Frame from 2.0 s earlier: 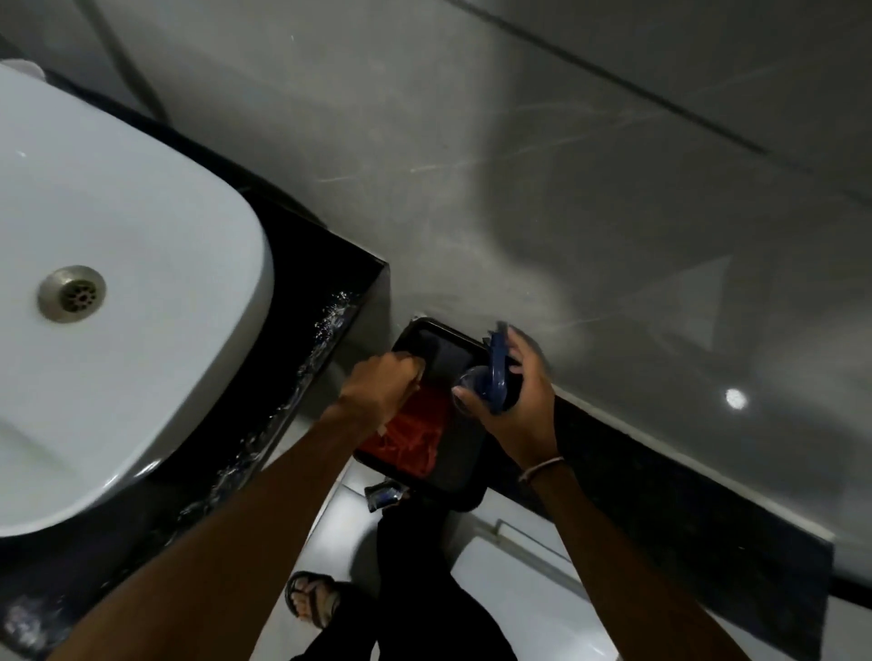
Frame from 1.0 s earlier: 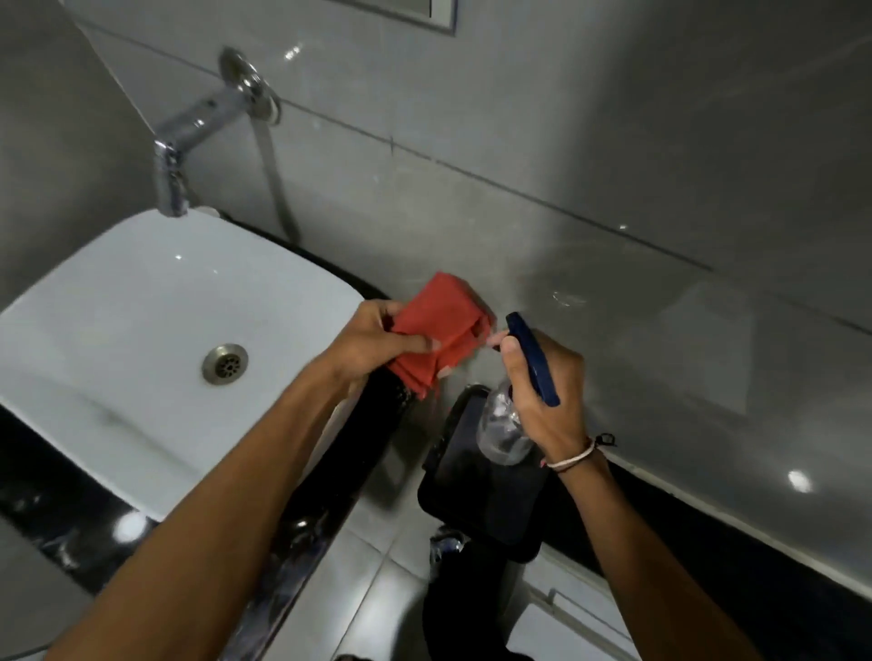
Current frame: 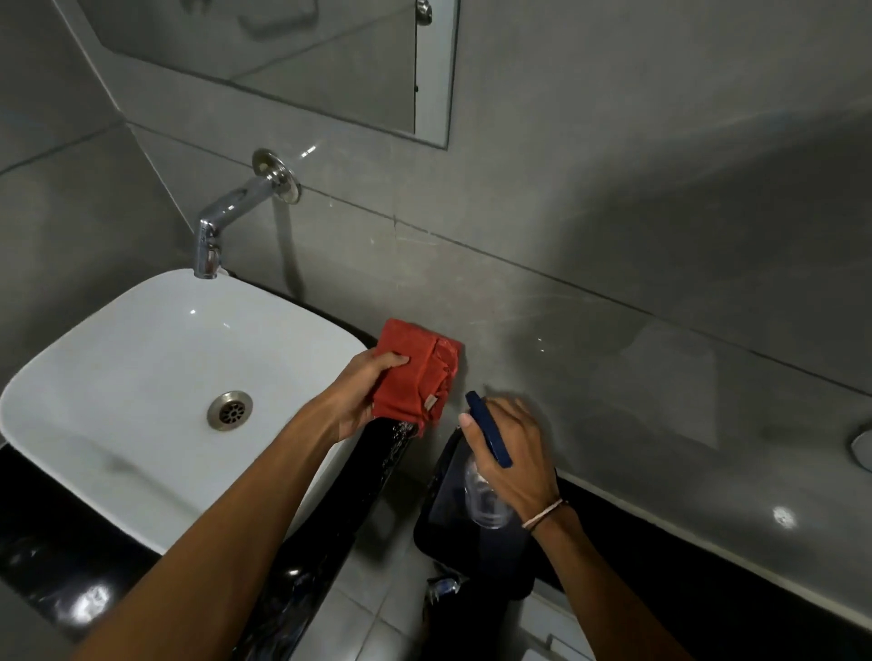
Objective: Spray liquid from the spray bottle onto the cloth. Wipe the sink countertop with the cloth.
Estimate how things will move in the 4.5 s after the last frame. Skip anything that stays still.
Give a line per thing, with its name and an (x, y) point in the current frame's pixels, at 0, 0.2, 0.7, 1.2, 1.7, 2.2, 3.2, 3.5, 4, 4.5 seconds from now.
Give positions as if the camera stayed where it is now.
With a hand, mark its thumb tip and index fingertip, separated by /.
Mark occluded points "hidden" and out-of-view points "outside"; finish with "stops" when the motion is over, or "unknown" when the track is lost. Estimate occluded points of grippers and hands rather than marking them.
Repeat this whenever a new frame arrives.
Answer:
red cloth: (416, 372) (405, 370) (434, 398) (421, 386) (416, 383) (434, 430) (404, 389) (382, 441) (263, 634) (300, 565)
clear spray bottle with blue trigger: (486, 477) (490, 463) (509, 472) (499, 476) (518, 448) (544, 448) stops
left hand: (408, 355)/(411, 352) (403, 356)/(399, 348) (443, 392)/(426, 379) (430, 378)/(415, 364) (406, 357)/(411, 364) (438, 406)/(431, 402) (171, 497)/(153, 450) (165, 498)/(145, 449) (162, 505)/(143, 451) (133, 510)/(105, 460)
right hand: (464, 408)/(471, 420) (490, 411)/(503, 424) (528, 417)/(531, 422) (522, 431)/(515, 446) (525, 446)/(527, 438) (523, 405)/(460, 411) (379, 421)/(389, 381) (346, 477)/(365, 440) outside/(237, 615) (272, 611)/(282, 548)

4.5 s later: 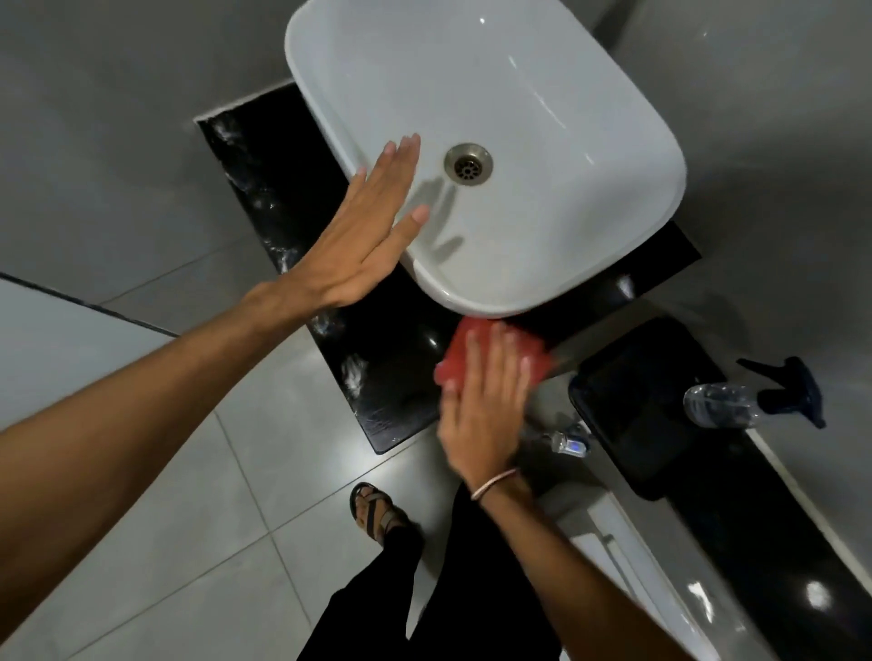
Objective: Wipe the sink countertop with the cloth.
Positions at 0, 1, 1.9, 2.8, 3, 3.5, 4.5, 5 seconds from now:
red cloth: (492, 358) (380, 372) (242, 139) (234, 149) (244, 152) (327, 230) (352, 363) (448, 384)
left hand: (419, 209)/(406, 144) (405, 358)/(357, 334) (267, 145)/(259, 117) (250, 148)/(229, 120) (268, 157)/(250, 128) (337, 257)/(352, 216) (370, 381)/(338, 340) (464, 430)/(474, 375)
right hand: (455, 380)/(481, 335) (381, 249)/(384, 194) (367, 245)/(382, 196) (351, 249)/(381, 192) (341, 254)/(379, 196) (346, 256)/(387, 199) (345, 258)/(385, 211) (409, 229)/(422, 197)

